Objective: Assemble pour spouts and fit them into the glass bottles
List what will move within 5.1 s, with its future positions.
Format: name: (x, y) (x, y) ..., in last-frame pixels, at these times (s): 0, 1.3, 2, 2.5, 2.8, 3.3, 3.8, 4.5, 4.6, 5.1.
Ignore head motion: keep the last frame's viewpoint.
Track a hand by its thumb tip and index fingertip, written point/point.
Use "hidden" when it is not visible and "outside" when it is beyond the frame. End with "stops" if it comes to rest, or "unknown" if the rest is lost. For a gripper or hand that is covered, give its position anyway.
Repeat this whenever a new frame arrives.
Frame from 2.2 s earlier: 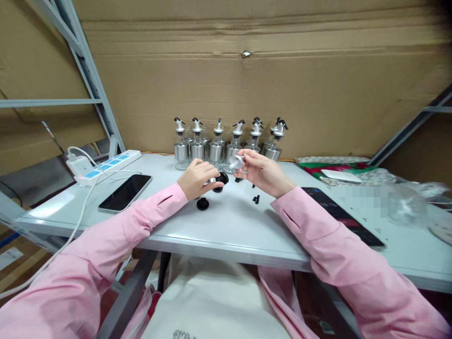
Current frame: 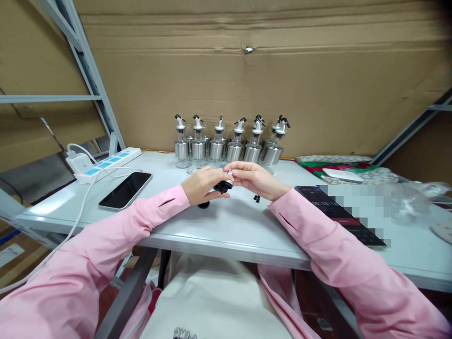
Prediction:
black ribbed stopper: (222, 186) (223, 176) (221, 178) (221, 182) (221, 184) (217, 182) (217, 184) (221, 186) stops
left hand: (228, 196)/(231, 182) (219, 181)/(221, 173) (219, 184)/(219, 174) (217, 189)/(218, 175) (219, 192)/(216, 178) (227, 183)/(228, 174) (226, 188)/(226, 182) (229, 194)/(233, 182) (227, 192)/(233, 182) (227, 190)/(227, 184)
right hand: (231, 173)/(226, 171) (226, 182)/(226, 172) (226, 184)/(222, 176) (225, 188)/(226, 183) (225, 191)/(228, 185) (228, 177)/(229, 178) (231, 173)/(231, 177) (229, 172)/(232, 180) (229, 171)/(232, 180) (248, 177)/(242, 176)

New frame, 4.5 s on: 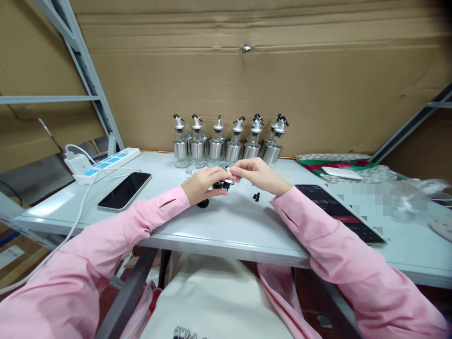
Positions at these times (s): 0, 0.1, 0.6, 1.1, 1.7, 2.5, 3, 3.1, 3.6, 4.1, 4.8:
black ribbed stopper: (220, 186) (220, 186) (219, 184) (216, 183) (214, 180) (216, 184) (216, 187) (215, 187) (211, 185) (210, 184) (210, 180)
silver pour spout: (227, 180) (227, 180) (225, 180) (221, 180) (220, 177) (223, 180) (223, 182) (221, 183) (217, 181) stops
black spout lever: hidden hidden (240, 176) (240, 177) (230, 166) (232, 173) (231, 177) (229, 175) (228, 175) (227, 178) (223, 178)
left hand: (228, 193)/(232, 181) (226, 192)/(233, 181) (227, 190)/(227, 183) (222, 185)/(223, 182) (220, 184)/(228, 158) (222, 187)/(232, 166) (223, 191)/(234, 171) (221, 191)/(233, 166) (219, 185)/(228, 165) (217, 183)/(227, 175) (222, 175)/(226, 175)
right hand: (228, 171)/(231, 179) (228, 170)/(231, 179) (248, 176)/(242, 175) (247, 181)/(244, 182) (235, 172)/(233, 171) (235, 178)/(236, 181) (233, 180)/(230, 183) (233, 181)/(229, 184) (232, 181)/(231, 183) (230, 185)/(226, 187) (223, 188)/(222, 183)

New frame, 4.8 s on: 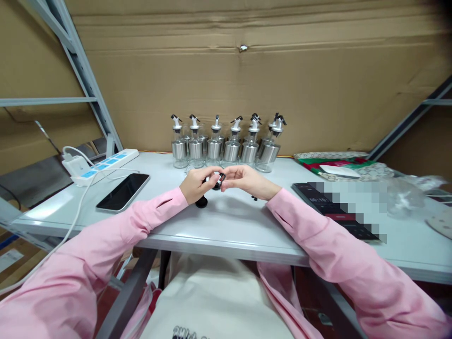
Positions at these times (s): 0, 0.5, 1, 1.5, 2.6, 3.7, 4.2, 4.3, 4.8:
black ribbed stopper: (208, 180) (207, 179) (206, 179) hidden (206, 184) (223, 161) (227, 159) (227, 159) (234, 150)
silver pour spout: (216, 179) (216, 180) (216, 178) (217, 179) (213, 181) (227, 160) (232, 157) (232, 157) (240, 149)
black spout lever: (221, 178) (222, 179) (221, 176) (220, 177) (218, 177) (233, 159) (237, 156) (237, 156) (247, 149)
glass bottle with steel sleeve: hidden hidden hidden hidden hidden hidden hidden (167, 136) (170, 105)
left hand: (220, 175)/(224, 175) (221, 178)/(223, 177) (217, 173)/(222, 174) (218, 174)/(223, 175) (220, 188)/(220, 167) (151, 110)/(166, 119) unknown
right hand: (221, 187)/(220, 183) (221, 189)/(221, 185) (220, 185)/(223, 184) (221, 180)/(223, 182) (222, 181)/(219, 174) (235, 156)/(238, 157) (240, 148)/(242, 153) (241, 148)/(243, 152) (251, 140)/(251, 148)

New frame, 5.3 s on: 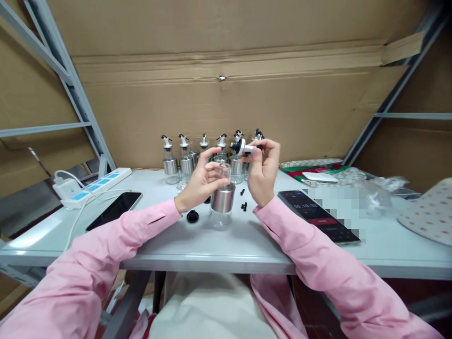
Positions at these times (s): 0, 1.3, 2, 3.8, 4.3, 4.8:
black ribbed stopper: (237, 147) (236, 178) (239, 182) hidden hidden (174, 146)
silver pour spout: (244, 148) (231, 169) (238, 172) hidden (166, 140) (174, 141)
black spout lever: (251, 152) (230, 159) (239, 161) hidden (165, 135) (172, 135)
glass bottle with steel sleeve: (222, 199) (227, 211) (228, 216) hidden (165, 163) (176, 162)
left hand: (229, 182)/(219, 150) (239, 199)/(231, 174) (241, 202)/(237, 172) unknown
right hand: (257, 148)/(255, 145) (252, 157)/(228, 157) (267, 145)/(240, 159) (250, 148)/(233, 154) (223, 168)/(221, 163) (218, 184)/(211, 180)

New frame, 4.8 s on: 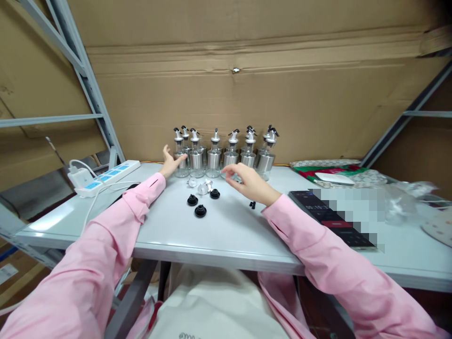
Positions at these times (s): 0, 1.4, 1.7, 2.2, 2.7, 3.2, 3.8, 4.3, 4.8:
silver pour spout: (192, 184) (210, 183) (214, 187) (218, 187) (221, 194) stops
small black spout cap: (251, 204) (251, 204) (251, 204) (251, 204) (251, 204) (251, 203) (242, 196) (235, 180) (228, 180)
right hand: (228, 180)/(221, 175) (221, 178)/(211, 173) (219, 183)/(214, 184) (223, 179)/(221, 178) (242, 192)/(243, 192) (252, 201)/(250, 203) (247, 198)/(239, 197) (237, 175)/(234, 183) (228, 179)/(230, 182)

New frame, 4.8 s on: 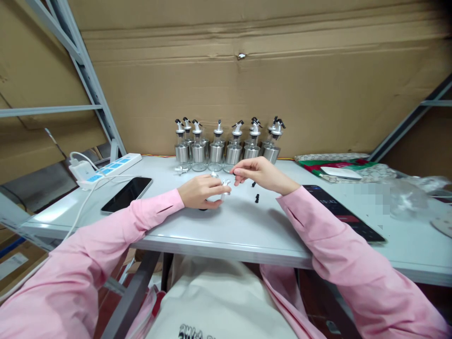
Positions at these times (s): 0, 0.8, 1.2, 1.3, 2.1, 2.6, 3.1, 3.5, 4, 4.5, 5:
silver pour spout: (225, 187) (225, 187) (223, 182) (223, 179) (224, 179) (224, 179) (225, 178) (225, 178) (226, 180) (229, 170) (231, 171)
left hand: (222, 198)/(228, 193) (221, 198)/(229, 191) (221, 195)/(227, 189) (221, 193)/(226, 186) (221, 192)/(226, 185) (221, 193)/(227, 186) (221, 192)/(226, 183) (222, 193)/(228, 183) (222, 195)/(228, 186) (221, 189)/(221, 170) (223, 197)/(210, 194)
right hand: (232, 172)/(233, 175) (231, 178)/(235, 177) (229, 177)/(238, 175) (228, 173)/(236, 173) (227, 171)/(232, 173) (227, 172)/(231, 173) (231, 166)/(231, 171) (230, 170)/(228, 172) (230, 174)/(224, 174) (235, 158)/(234, 167) (235, 158)/(234, 168)

